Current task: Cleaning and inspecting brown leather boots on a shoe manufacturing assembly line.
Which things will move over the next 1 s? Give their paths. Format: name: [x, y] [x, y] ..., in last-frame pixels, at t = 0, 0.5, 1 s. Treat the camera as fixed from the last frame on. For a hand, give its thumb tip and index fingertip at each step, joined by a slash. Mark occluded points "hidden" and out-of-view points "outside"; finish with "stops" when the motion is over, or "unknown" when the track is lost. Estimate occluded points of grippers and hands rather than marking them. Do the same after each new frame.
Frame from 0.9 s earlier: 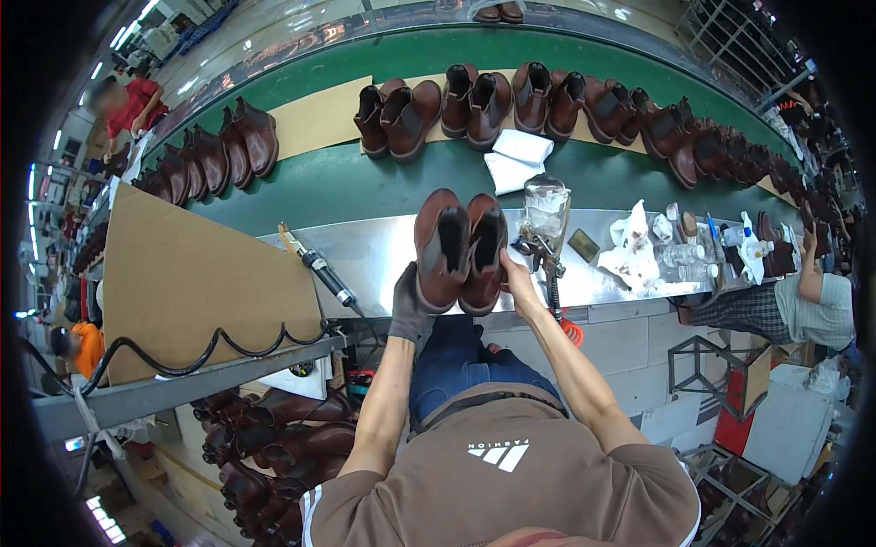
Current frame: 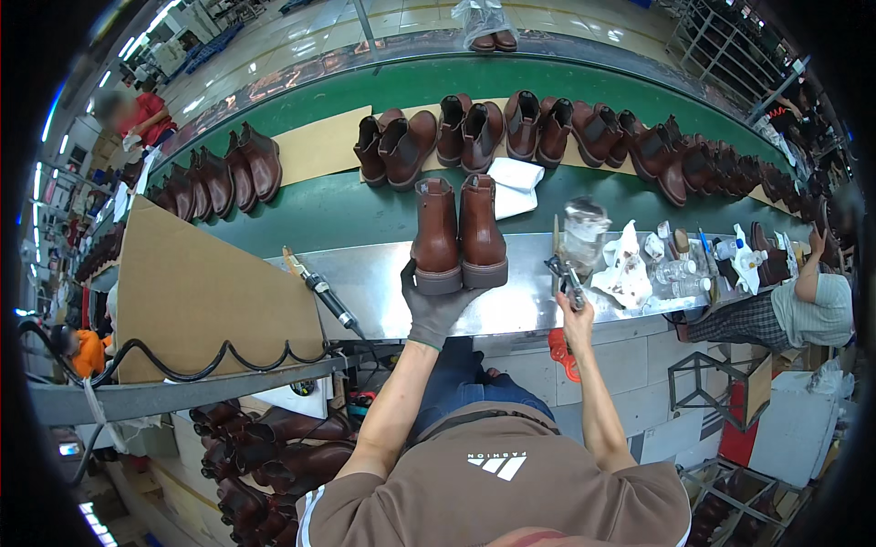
pair of brown leather boots: [458, 235] [460, 230] [423, 281]
metal spray gun with cup: [578, 254] [572, 219] [512, 259]
left hand: [415, 257]/[457, 236] [414, 250]/[454, 232] [405, 312]/[402, 284]
right hand: [558, 297]/[560, 300] [554, 298]/[570, 268] [524, 280]/[530, 275]

